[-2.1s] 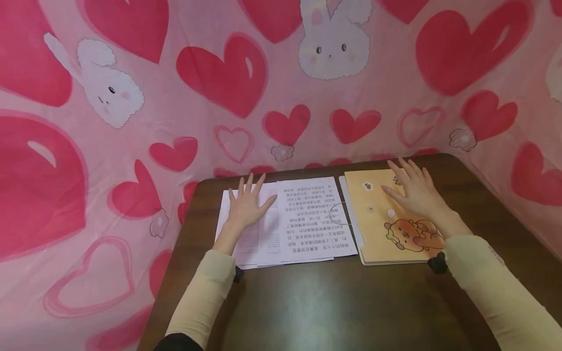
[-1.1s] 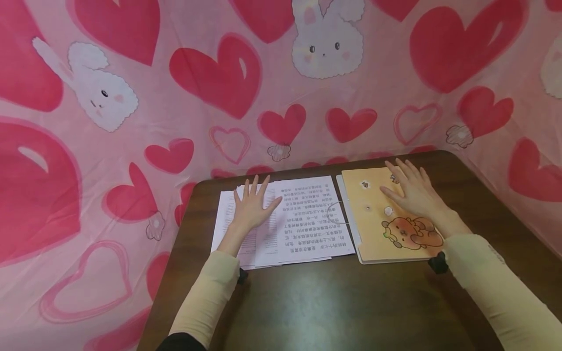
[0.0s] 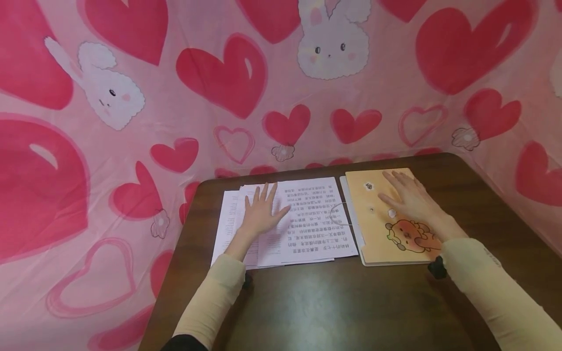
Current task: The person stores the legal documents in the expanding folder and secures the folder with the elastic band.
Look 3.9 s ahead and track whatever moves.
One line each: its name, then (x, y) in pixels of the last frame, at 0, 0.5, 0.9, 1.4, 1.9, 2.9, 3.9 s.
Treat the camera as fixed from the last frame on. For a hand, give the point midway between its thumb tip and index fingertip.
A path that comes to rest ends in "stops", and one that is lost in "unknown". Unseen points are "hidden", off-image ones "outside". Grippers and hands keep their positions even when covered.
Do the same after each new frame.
left hand: (283, 195) (323, 214) (338, 224) (349, 229) (355, 235) (364, 244) (364, 243)
right hand: (384, 184) (374, 191) (372, 193) (371, 194) (369, 193) (367, 190) (365, 189)

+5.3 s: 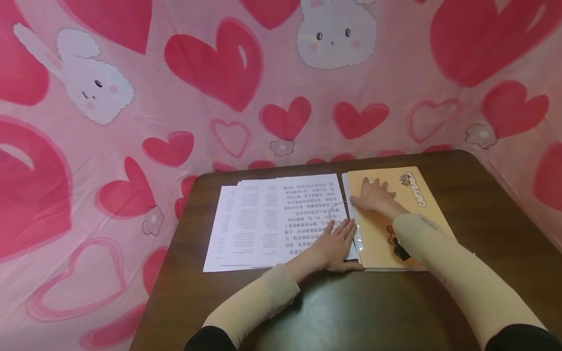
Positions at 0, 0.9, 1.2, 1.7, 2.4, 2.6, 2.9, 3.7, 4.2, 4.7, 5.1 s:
right hand: (361, 188) (360, 192) (360, 191) (357, 184) (362, 179) (365, 178) (369, 175) (376, 170) (384, 164) (390, 160) (397, 155)

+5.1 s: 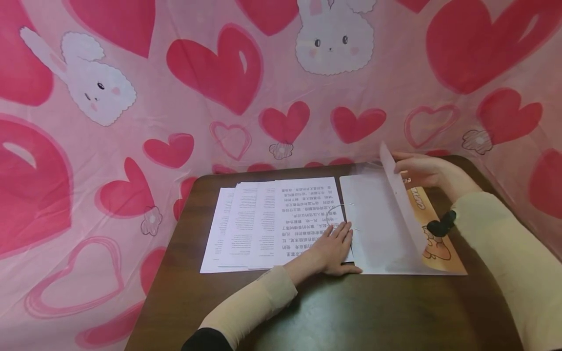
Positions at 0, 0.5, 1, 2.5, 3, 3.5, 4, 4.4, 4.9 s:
right hand: (394, 160) (401, 159) (411, 157) stops

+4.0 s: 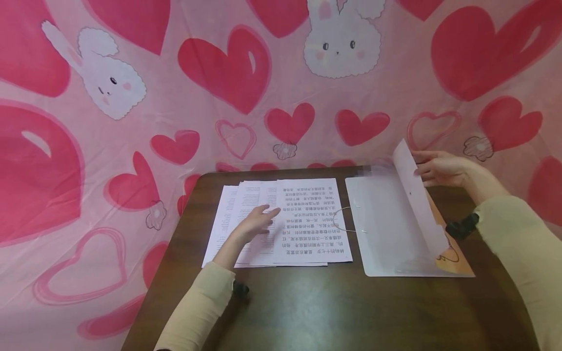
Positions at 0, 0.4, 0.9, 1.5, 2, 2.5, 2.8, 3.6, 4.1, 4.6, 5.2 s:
white document with large printed characters: (312, 219) (312, 219) (319, 218) (319, 217) (321, 219) (322, 218) (319, 214) (312, 201) (319, 197) (337, 199) (355, 204)
left hand: (273, 209) (272, 208) (276, 207) (285, 213) (289, 213) (290, 214) (289, 210) (278, 199) (284, 197) (299, 195) (320, 195)

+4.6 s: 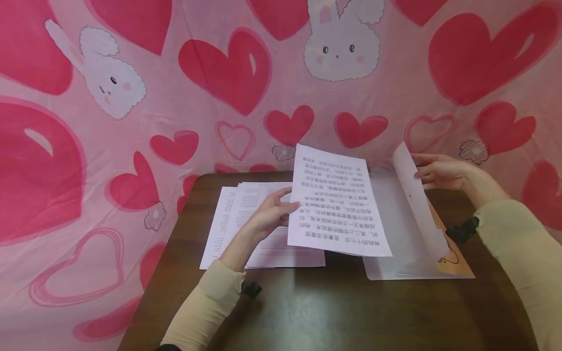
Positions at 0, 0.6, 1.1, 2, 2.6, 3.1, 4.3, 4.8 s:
orange cartoon expanding folder: (410, 221) (413, 221) (416, 221) (419, 220) (422, 219) stops
white document with large printed characters: (335, 200) (353, 205) (363, 205) (367, 203) (376, 206) (382, 207) (393, 208) (395, 209)
left hand: (299, 196) (320, 197) (331, 197) (338, 195) (348, 199) (359, 202) (381, 209) (388, 211)

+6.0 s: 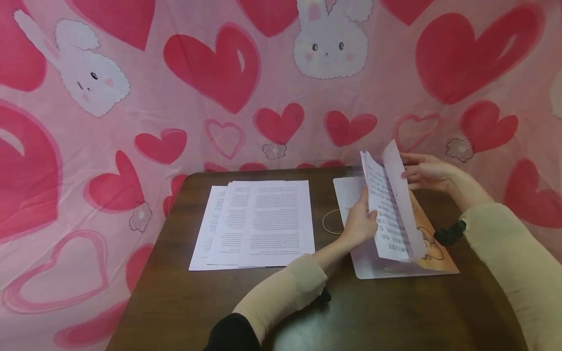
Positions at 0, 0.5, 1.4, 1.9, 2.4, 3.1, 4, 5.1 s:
left hand: (373, 199) (374, 199) (379, 201) (359, 202) (324, 206) (296, 209) (254, 211) (235, 207)

